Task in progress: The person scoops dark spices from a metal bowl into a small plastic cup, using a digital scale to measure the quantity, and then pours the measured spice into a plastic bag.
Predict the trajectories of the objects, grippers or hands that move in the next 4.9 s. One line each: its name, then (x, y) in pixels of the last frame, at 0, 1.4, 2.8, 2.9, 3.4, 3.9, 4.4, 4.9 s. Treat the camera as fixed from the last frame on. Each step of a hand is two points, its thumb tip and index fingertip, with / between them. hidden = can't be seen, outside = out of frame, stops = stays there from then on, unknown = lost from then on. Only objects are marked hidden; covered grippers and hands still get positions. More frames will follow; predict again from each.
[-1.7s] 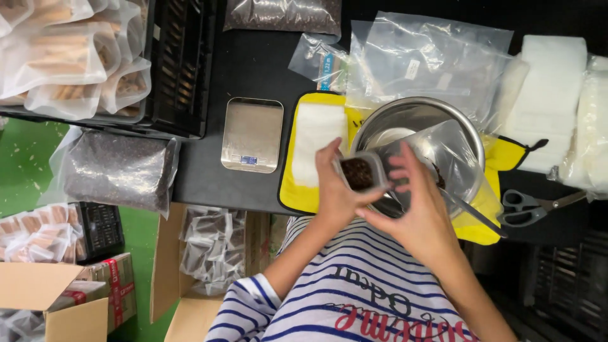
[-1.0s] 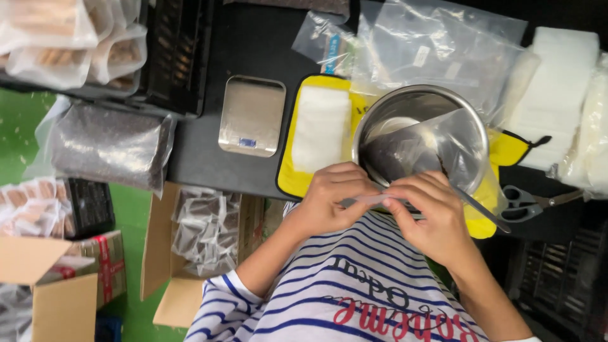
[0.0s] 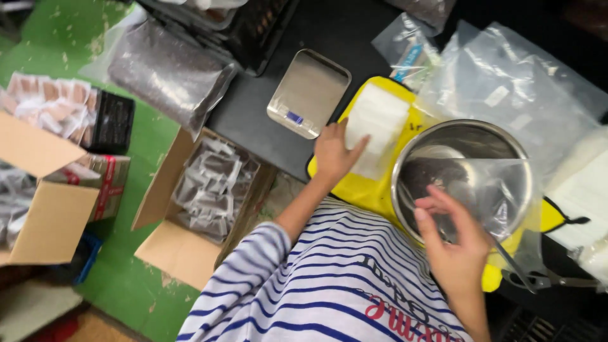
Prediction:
small frosted plastic pouch: (374, 130) (386, 176) (379, 143) (373, 148) (427, 158) (439, 164) (434, 200) (412, 191)
long metal spoon: (503, 252) (503, 252) (503, 252) (503, 252) (503, 252) (503, 252) (503, 252) (505, 217)
left hand: (368, 137)/(346, 119) (366, 173)/(370, 185) (397, 201)/(388, 205) (402, 203)/(392, 205) (385, 120)/(372, 86) (396, 112)/(400, 111) (415, 246)/(497, 216) (439, 143)/(441, 160)
right hand: (420, 211)/(430, 190) (381, 194)/(377, 183) (399, 197)/(390, 201) (407, 197)/(398, 186) (428, 203)/(458, 189) (440, 207)/(467, 207) (434, 252)/(460, 233) (528, 221)/(539, 222)

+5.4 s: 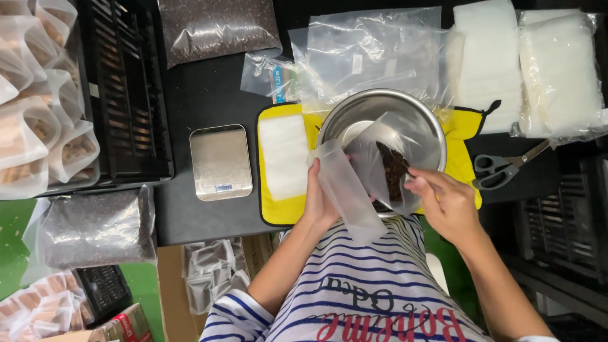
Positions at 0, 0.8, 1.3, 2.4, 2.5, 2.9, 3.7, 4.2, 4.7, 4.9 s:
small frosted plastic pouch: (348, 192) (340, 166) (377, 162) (353, 184) (354, 184) (350, 173) (369, 163) (369, 160) (367, 161) (362, 162)
long metal spoon: (409, 175) (464, 170) (493, 196) (392, 189) (402, 188) (449, 178) (492, 202) (418, 175) (422, 169) (434, 168)
left hand: (314, 154)/(349, 153) (356, 192)/(329, 135) (398, 189)/(376, 123) (365, 160)/(347, 148) (363, 165)/(345, 150) (368, 201)/(340, 138) (384, 193)/(361, 124) (387, 188)/(354, 128) (385, 184)/(354, 132) (379, 184)/(355, 130)
right hand: (419, 178)/(407, 174) (513, 175)/(493, 172) (565, 225)/(543, 209) (389, 193)/(383, 187) (414, 190)/(401, 184) (489, 186)/(471, 180) (532, 251)/(517, 239) (423, 170)/(411, 166) (438, 166)/(422, 164) (453, 165)/(436, 163)

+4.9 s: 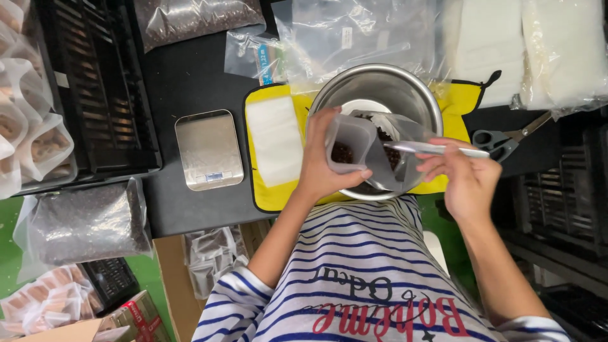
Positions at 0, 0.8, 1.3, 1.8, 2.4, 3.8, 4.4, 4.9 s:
small frosted plastic pouch: (350, 146) (368, 154) (341, 149) (329, 151) (359, 144) (170, 154) (170, 155) (296, 164)
long metal spoon: (427, 148) (472, 195) (384, 153) (430, 147) (505, 170) (477, 160) (477, 164) (421, 148)
left hand: (368, 169)/(341, 112) (398, 178)/(368, 99) (366, 176)/(330, 106) (353, 176)/(316, 109) (381, 170)/(353, 95) (186, 165)/(103, 175) (200, 154)/(126, 158) (325, 180)/(276, 142)
right hand: (447, 145)/(429, 143) (535, 233)/(518, 237) (389, 144)/(387, 145) (465, 153)/(451, 147) (591, 205)/(563, 185) (525, 195)/(510, 177) (514, 192)/(502, 174) (370, 221)/(388, 178)

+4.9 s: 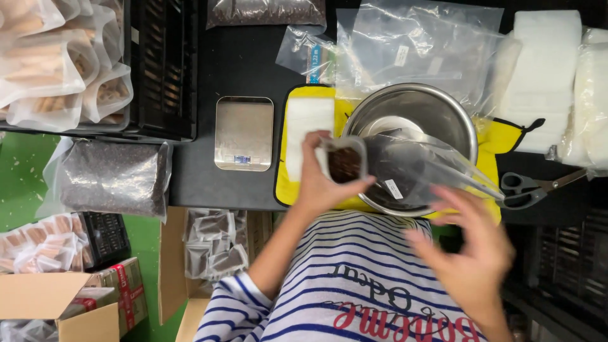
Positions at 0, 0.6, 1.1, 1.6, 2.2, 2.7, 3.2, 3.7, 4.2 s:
small frosted plastic pouch: (343, 161) (375, 201) (338, 221) (310, 225) (197, 252) hidden hidden hidden hidden
small frosted plastic pouch: hidden hidden hidden hidden hidden (314, 133) (309, 144) (327, 204) (323, 195)
left hand: (368, 182)/(327, 136) (374, 200)/(375, 191) (332, 218)/(340, 212) (298, 219)/(300, 223) (201, 253)/(200, 251) (310, 130)/(276, 109) (289, 140)/(278, 120) (306, 187)/(308, 185) (353, 226)/(349, 223)
right hand: (410, 229)/(439, 192) (384, 200)/(390, 204) (359, 215)/(359, 218) (338, 219)/(349, 223) (327, 201)/(328, 191) (353, 210)/(351, 204) (349, 181)/(347, 171) (318, 174)/(323, 170) (337, 237)/(346, 227)

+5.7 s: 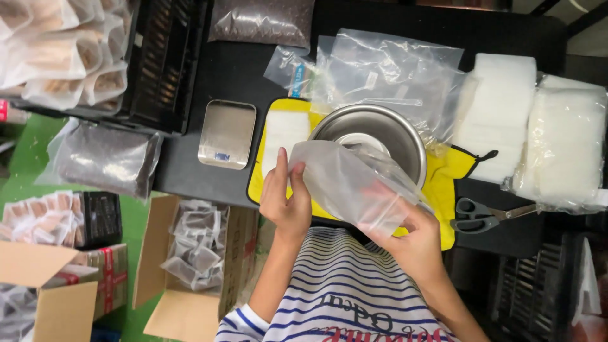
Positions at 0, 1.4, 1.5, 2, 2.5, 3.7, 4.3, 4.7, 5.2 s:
small frosted plastic pouch: (353, 186) (274, 159) (282, 156) (302, 173) (327, 189) (322, 192) (331, 166) (347, 169) (331, 156)
long metal spoon: (397, 185) (397, 185) (397, 185) (380, 178) (366, 163) (404, 191) (439, 181) (468, 213) (415, 203)
left hand: (299, 166)/(281, 152) (284, 195)/(300, 142) (282, 187)/(289, 136) (292, 131)/(320, 144) (305, 137)/(334, 157) (287, 148)/(323, 161) (341, 196)/(329, 136) (358, 195)/(347, 138) (350, 182)/(318, 121)
right hand: (349, 222)/(367, 199) (331, 177)/(325, 179) (419, 195)/(437, 197) (381, 173)/(390, 172) (356, 170)/(361, 161) (412, 192)/(405, 188) (466, 189)/(457, 190) (504, 231)/(495, 229) (420, 212)/(420, 210)

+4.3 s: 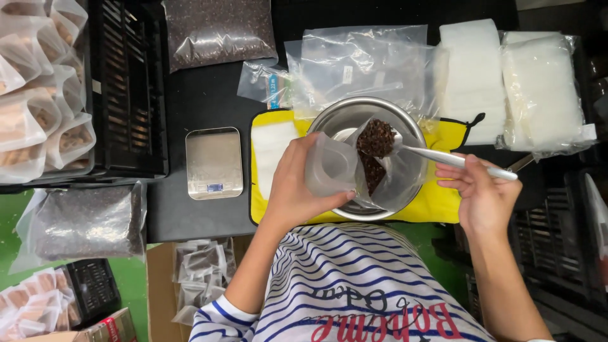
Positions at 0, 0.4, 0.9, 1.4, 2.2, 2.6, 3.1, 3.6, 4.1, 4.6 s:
small frosted plastic pouch: (332, 167) (347, 166) (329, 156) (294, 164) (324, 177) (314, 177) (342, 166) (313, 164) (300, 166) (302, 165)
long metal spoon: (437, 156) (477, 180) (422, 184) (373, 169) (387, 170) (425, 168) (459, 179) (381, 181) (399, 170) (389, 198)
large clear bag of dark spice: (388, 169) (388, 169) (388, 169) (388, 169) (388, 169) (388, 169) (388, 169) (388, 169) (371, 178) (367, 190)
left hand: (350, 194)/(322, 136) (365, 190)/(339, 135) (355, 178)/(307, 124) (327, 187)/(273, 136) (342, 181)/(304, 146) (338, 200)/(300, 147) (373, 191)/(345, 130) (339, 189)/(298, 132) (327, 191)/(284, 135) (329, 189)/(286, 134)
right hand: (467, 157)/(458, 160) (518, 187)/(508, 187) (432, 191)/(432, 188) (378, 171)/(375, 171) (403, 168)/(394, 172) (461, 171)/(452, 173) (507, 183)/(499, 182) (387, 182)/(398, 198) (397, 168)/(395, 167) (402, 198)/(396, 197)

